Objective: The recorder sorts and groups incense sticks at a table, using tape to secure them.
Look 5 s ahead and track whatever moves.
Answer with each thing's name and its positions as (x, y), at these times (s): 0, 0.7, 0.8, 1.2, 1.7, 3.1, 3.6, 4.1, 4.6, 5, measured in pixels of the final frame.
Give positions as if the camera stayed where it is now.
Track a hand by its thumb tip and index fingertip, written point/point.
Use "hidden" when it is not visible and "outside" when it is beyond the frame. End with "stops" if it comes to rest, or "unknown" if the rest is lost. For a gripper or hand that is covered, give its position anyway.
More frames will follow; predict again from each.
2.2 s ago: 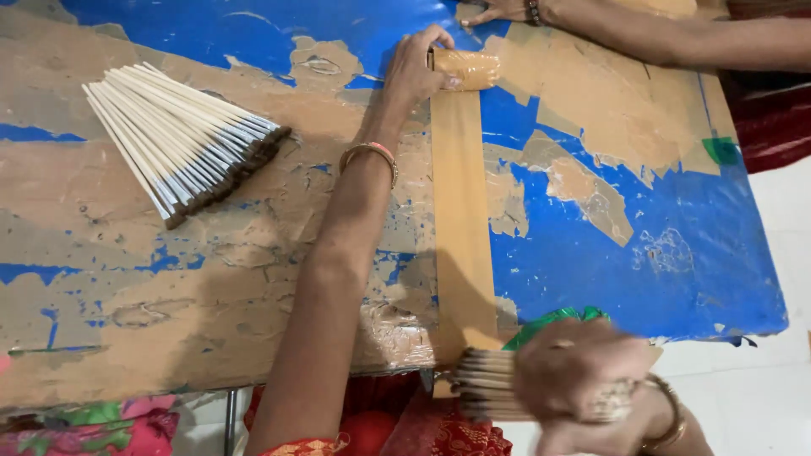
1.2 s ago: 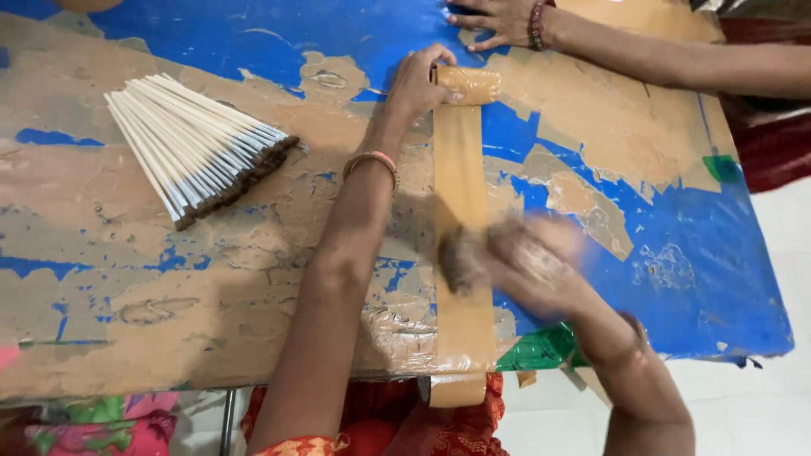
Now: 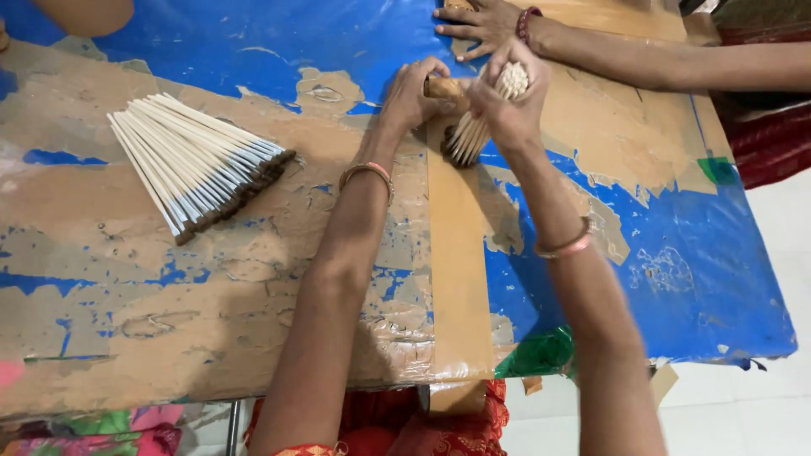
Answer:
bundle of dark-tipped wooden sticks: (487, 117) (476, 120) (457, 128) (520, 377) (494, 118) hidden (521, 191) (613, 210) stops
bundle of dark-tipped wooden sticks: (195, 161) (195, 161) (195, 161) (195, 161) (195, 161) (195, 161) (195, 161) (195, 161) (181, 149) (210, 134)
small wound roll of brown tape: (452, 90) (445, 91) (439, 90) (460, 97) (456, 94) (455, 90) (451, 87) (474, 89) (470, 78) (460, 74)
left hand: (454, 107)/(442, 73) (452, 98)/(443, 71) (452, 98)/(442, 74) (453, 107)/(444, 75) (450, 104)/(444, 75) (448, 98)/(440, 66) (446, 96)/(437, 66) (462, 96)/(457, 64) (459, 88)/(453, 54) (451, 86)/(446, 50)
right hand: (465, 87)/(491, 83) (449, 94)/(466, 98) (441, 83)/(470, 85) (505, 397)/(535, 393) (490, 87)/(511, 85) unknown

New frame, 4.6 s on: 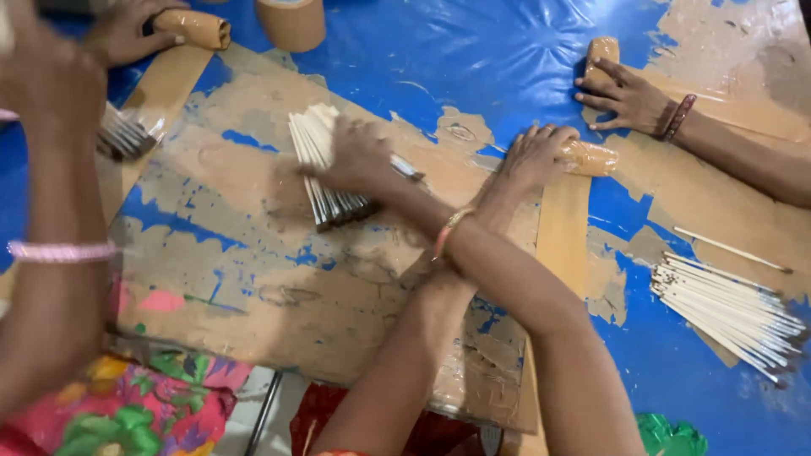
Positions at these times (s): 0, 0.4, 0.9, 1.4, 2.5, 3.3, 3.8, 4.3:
bundle of dark-tipped wooden sticks: (340, 171) (366, 164) (655, 223) (665, 297) outside (678, 212) (604, 295) hidden
small wound roll of brown tape: (588, 158) (579, 153) (556, 151) (569, 162) (563, 160) stops
left hand: (574, 165)/(576, 134) (567, 162)/(570, 130) (568, 158)/(565, 141) (559, 169)/(561, 141) (556, 171)/(560, 142) (558, 162)/(560, 137) stops
right hand: (302, 167)/(347, 120) (344, 162)/(343, 146) (586, 154)/(610, 151) (591, 246)/(618, 240) outside (622, 157)/(654, 171) (560, 260)/(581, 262) unknown

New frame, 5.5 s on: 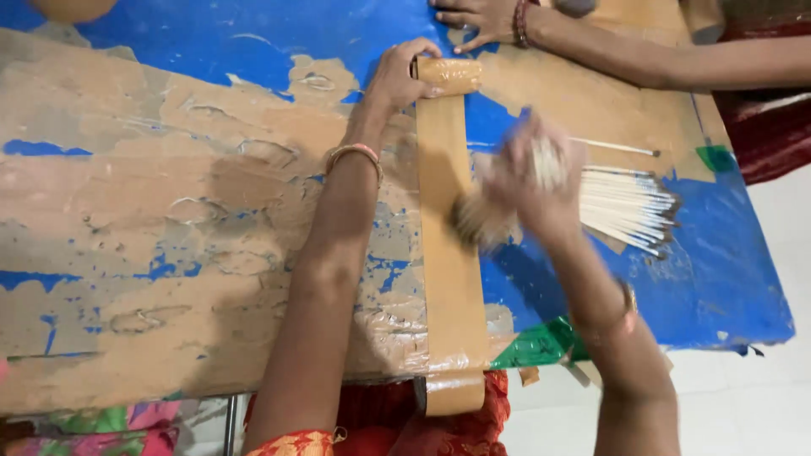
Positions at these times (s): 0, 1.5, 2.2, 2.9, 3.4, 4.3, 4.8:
bundle of dark-tipped wooden sticks: (511, 193) (515, 231) (517, 268) (460, 106) (520, 300) (496, 227) (474, 83)
left hand: (442, 93)/(438, 55) (444, 96)/(441, 59) (449, 89)/(443, 53) (440, 87)/(437, 58) (442, 91)/(438, 55) (436, 85)/(430, 51) (385, 86)/(385, 62)
right hand: (472, 180)/(497, 172) (486, 217)/(518, 214) (495, 251)/(513, 254) (433, 93)/(455, 76) (498, 313)/(522, 322) (479, 193)/(501, 197) (452, 76)/(455, 63)

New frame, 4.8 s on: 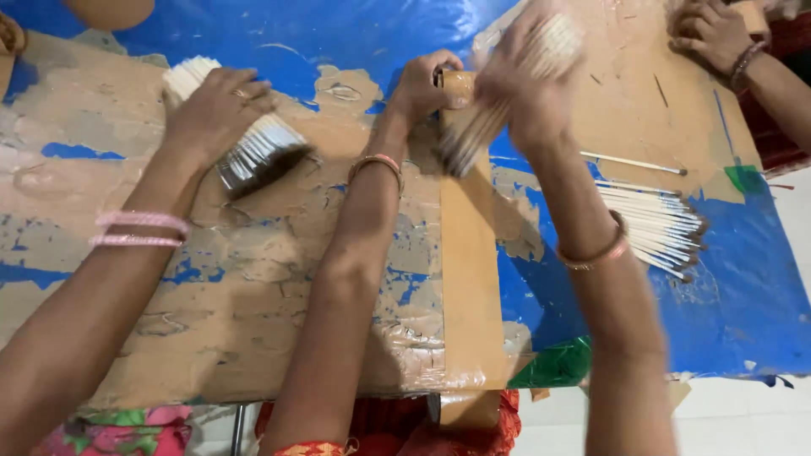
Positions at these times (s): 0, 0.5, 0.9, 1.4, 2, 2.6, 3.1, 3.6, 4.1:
bundle of dark-tipped wooden sticks: (507, 99) (361, 179) (351, 226) stops
small wound roll of brown tape: (460, 86) (493, 98) (521, 94) (500, 123) (489, 236) (475, 272) (498, 342) (489, 99) (478, 103)
large brown packing tape roll: (465, 409) (465, 409) (465, 409) (465, 409) (465, 409) (465, 409) (477, 373) (474, 404) (470, 410)
single dark-tipped wooden stick: hidden hidden hidden hidden (426, 257) (408, 198) (395, 214) hidden hidden
left hand: (414, 96)/(415, 73) (188, 48)/(170, 18) (199, 71)/(190, 53) (512, 111)/(497, 95) (504, 182)/(496, 171) (445, 237)/(454, 212) (494, 374)/(502, 319) (498, 97)/(507, 63) (482, 119)/(478, 84)
right hand: (484, 90)/(487, 78) (311, 216)/(291, 211) (441, 88)/(440, 62) (503, 140)/(508, 134) (495, 263)/(494, 220) (500, 288)/(487, 257) (468, 378)/(498, 349) (463, 440)/(462, 418) (606, 277)/(649, 179)

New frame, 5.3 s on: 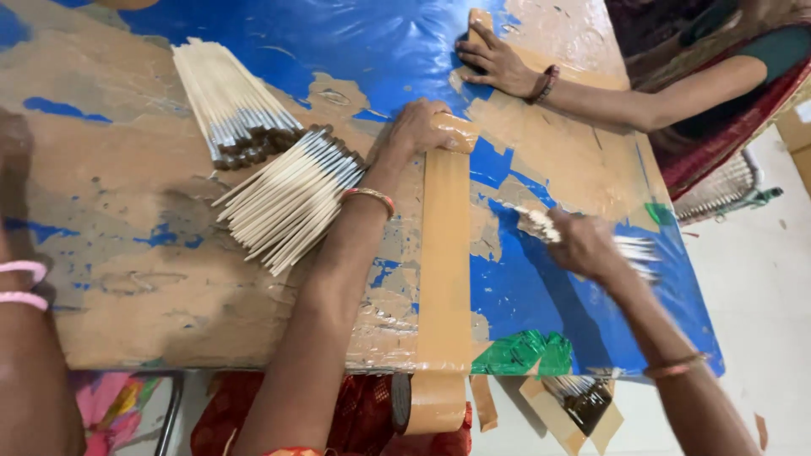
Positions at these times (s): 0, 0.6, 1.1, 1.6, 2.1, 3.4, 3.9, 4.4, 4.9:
bundle of dark-tipped wooden sticks: (585, 241) (532, 143) (484, 156) (485, 193) (474, 283) (489, 154) (494, 359) (518, 128) (533, 361)
small wound roll of brown tape: (451, 133) (456, 129) (455, 134) (459, 130) (454, 127) (459, 129) (463, 130) (463, 119) (464, 127)
left hand: (452, 139)/(450, 113) (456, 135)/(447, 112) (457, 138)/(444, 115) (458, 136)/(449, 112) (456, 132)/(445, 112) (455, 133)/(446, 112) (461, 133)/(449, 112) stops
right hand: (560, 240)/(556, 219) (516, 134)/(532, 109) (477, 136)/(504, 146) (476, 172)/(498, 160) (479, 279)/(509, 277) (475, 136)/(501, 136) (478, 367)/(489, 351) (508, 106)/(526, 102) (507, 369)/(526, 361)

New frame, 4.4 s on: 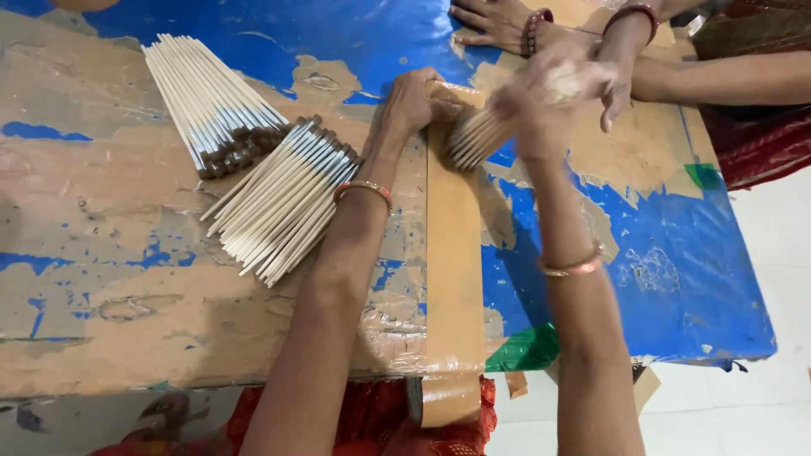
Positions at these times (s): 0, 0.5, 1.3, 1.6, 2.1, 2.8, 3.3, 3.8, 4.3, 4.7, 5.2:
bundle of dark-tipped wooden sticks: (513, 117) (539, 379) (583, 170) (589, 169) (589, 169) (589, 169) hidden hidden hidden hidden hidden
bundle of dark-tipped wooden sticks: (283, 199) (283, 199) (283, 199) (283, 199) (290, 185) (360, 179) (537, 85) (548, 310) (498, 124) (550, 321) (510, 136)
small wound roll of brown tape: (456, 101) (457, 109) (449, 105) (452, 100) (465, 91) (478, 102) (460, 98) (472, 103) (457, 100) (464, 107) (461, 107)
left hand: (460, 113)/(443, 88) (457, 115)/(444, 92) (451, 106)/(438, 84) (456, 102)/(443, 75) (468, 96)/(456, 61) (470, 104)/(468, 68) (465, 106)/(463, 81) (468, 111)/(460, 81) (465, 110)/(454, 86) stops
right hand: (502, 89)/(522, 84) (511, 387)/(532, 375) (512, 167)/(525, 148) (483, 166)/(503, 136) (322, 226)/(229, 166) (337, 193)/(315, 168) (502, 14)/(530, 11) (514, 304)/(538, 311) (488, 91)/(512, 93) (531, 313)/(539, 310) (492, 127)/(516, 123)

